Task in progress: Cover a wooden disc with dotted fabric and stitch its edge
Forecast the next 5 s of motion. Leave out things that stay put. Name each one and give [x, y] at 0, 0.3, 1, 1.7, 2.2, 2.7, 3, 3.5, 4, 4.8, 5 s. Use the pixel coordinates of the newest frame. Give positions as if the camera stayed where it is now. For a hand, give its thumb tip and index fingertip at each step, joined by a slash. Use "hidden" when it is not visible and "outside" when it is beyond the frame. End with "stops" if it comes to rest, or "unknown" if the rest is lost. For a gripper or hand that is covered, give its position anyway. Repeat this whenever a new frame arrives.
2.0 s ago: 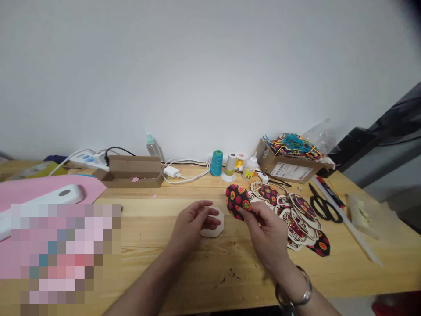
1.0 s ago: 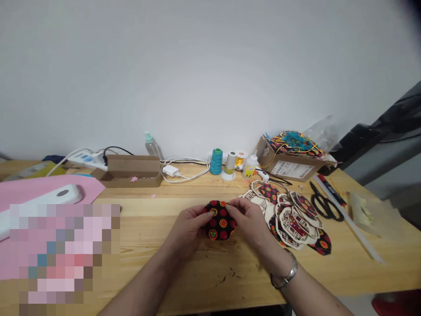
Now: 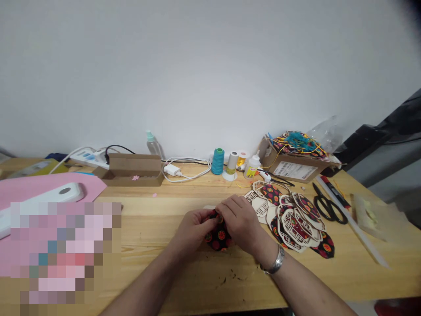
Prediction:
black dotted fabric piece: [218, 233] [218, 234] [220, 227] [218, 223] [217, 227] [218, 227] [218, 233] [220, 228] [218, 227] [205, 209] [207, 211]
left hand: [224, 219]/[228, 218] [223, 218]/[227, 220] [221, 216]/[226, 215] [219, 217]/[223, 212] [221, 217]/[225, 220] [221, 217]/[225, 221] [224, 221]/[226, 226] [222, 217]/[227, 219] [221, 215]/[225, 216] [208, 203]/[208, 197] [212, 204]/[210, 199]
right hand: [220, 213]/[218, 214] [219, 215]/[215, 213] [241, 194]/[236, 200] [224, 206]/[219, 207] [222, 214]/[221, 216] [224, 208]/[222, 212] [219, 213]/[217, 217] [236, 194]/[235, 202] [222, 208]/[220, 214] [221, 211]/[230, 227] [216, 215]/[220, 225]

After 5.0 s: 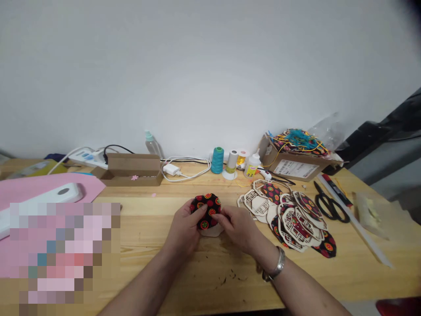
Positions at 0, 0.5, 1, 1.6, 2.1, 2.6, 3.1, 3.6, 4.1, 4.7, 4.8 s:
black dotted fabric piece: [206, 211] [196, 202] [213, 223] [220, 225] [214, 214] [201, 199] [196, 207] [192, 204] [182, 201] stops
plain wooden disc: [212, 229] [212, 229] [212, 229] [212, 229] [212, 229] [212, 229] [217, 225] [215, 237] [220, 234] [221, 229] [221, 229]
wooden lattice frame: [246, 203] [246, 203] [246, 203] [246, 203] [247, 213] stops
left hand: [211, 204]/[209, 198] [198, 196]/[198, 190] [213, 216]/[214, 210] [210, 214]/[212, 217] [205, 208]/[208, 209] [193, 194]/[196, 196] [190, 193]/[195, 194] [198, 202]/[195, 186] [225, 260]/[224, 207] [225, 244]/[222, 209] [224, 245]/[222, 210]
right hand: [215, 214]/[219, 224] [228, 217]/[233, 231] [250, 230]/[241, 218] [274, 213]/[267, 205] [247, 202]/[247, 204] [225, 173]/[220, 163] [218, 240]/[218, 209] [231, 253]/[228, 255] [242, 169]/[241, 166] [249, 168]/[253, 163] [246, 168]/[249, 165]

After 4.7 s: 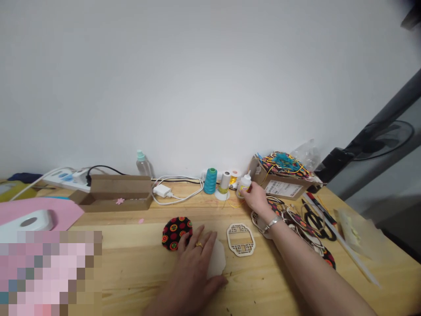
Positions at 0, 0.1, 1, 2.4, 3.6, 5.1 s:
plain wooden disc: [216, 259] [216, 259] [216, 259] [216, 259] [209, 250] [209, 246]
wooden lattice frame: [241, 240] [241, 240] [241, 240] [234, 234] [239, 234] [239, 234]
small glue bottle with yellow label: [244, 185] [242, 184] [235, 184] stops
left hand: [220, 278]/[216, 235] [219, 278]/[217, 236] [218, 277]/[215, 234] [201, 240]/[190, 226] [192, 236]/[196, 225] unknown
right hand: [241, 189]/[245, 184] [239, 189]/[242, 186] [248, 187]/[247, 187] [231, 239]/[228, 232] [212, 276]/[211, 242] unknown

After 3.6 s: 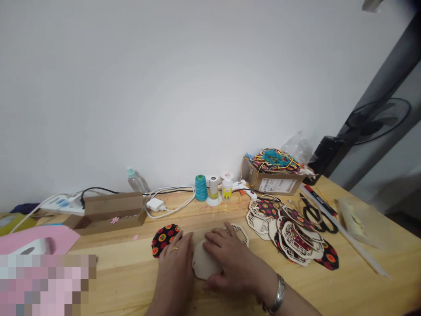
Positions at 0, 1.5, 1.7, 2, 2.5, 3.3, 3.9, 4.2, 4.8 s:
plain wooden disc: [205, 260] [206, 255] [206, 255] [206, 255] [206, 255] [206, 255] [206, 255] [211, 260] [214, 273]
translucent squeeze bottle: hidden hidden hidden hidden [204, 178] [237, 249] [262, 262] [261, 265] [267, 270]

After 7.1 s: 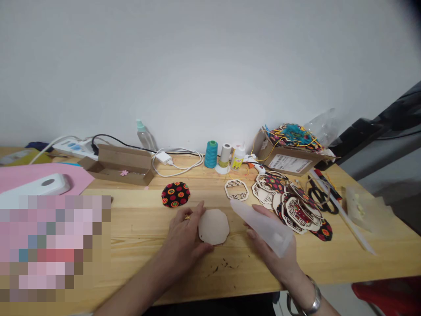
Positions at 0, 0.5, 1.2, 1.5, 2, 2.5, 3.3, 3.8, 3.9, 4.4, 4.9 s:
plain wooden disc: [214, 226] [223, 224] stops
translucent squeeze bottle: [264, 226] [258, 216] [247, 207] [244, 205] [245, 204] [250, 204] [243, 205] [246, 203] [246, 203] [244, 203] [240, 204]
left hand: [207, 240]/[206, 203] [250, 290]/[242, 260] [225, 264]/[224, 243] [223, 262]/[225, 242] [224, 259]/[225, 241] [228, 261]/[228, 244] [230, 264]/[229, 245] stops
right hand: [249, 229]/[251, 209] [245, 218]/[247, 202] [230, 209]/[233, 208] [227, 207]/[232, 219] [229, 206]/[234, 217] [234, 207]/[239, 216] [228, 208]/[235, 222] [232, 206]/[238, 218] [231, 205]/[237, 218] [230, 205]/[237, 219] [226, 206]/[233, 219]

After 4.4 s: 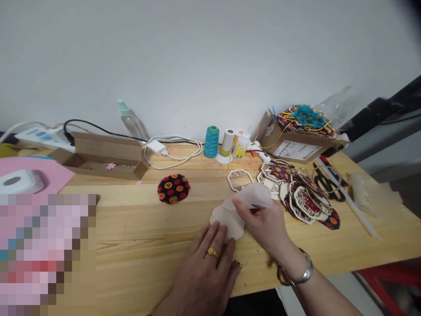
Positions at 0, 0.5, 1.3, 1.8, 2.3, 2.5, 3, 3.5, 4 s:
translucent squeeze bottle: [252, 197] [248, 198] [253, 195] [246, 199] [266, 195] [264, 197] [274, 214] [278, 225] [271, 232]
left hand: [239, 262]/[236, 242] [239, 263]/[236, 241] [239, 263]/[237, 242] [238, 262]/[236, 241] [233, 258]/[235, 240] [229, 254]/[232, 240] [228, 253]/[232, 238] [221, 253]/[227, 242] [219, 253]/[228, 244]
right hand: [237, 200]/[245, 214] [233, 201]/[240, 215] [238, 198]/[246, 211] [230, 203]/[238, 216] [251, 198]/[251, 205] [249, 201]/[250, 208] [259, 218]/[265, 230] [261, 227]/[266, 240] [252, 237]/[258, 248]

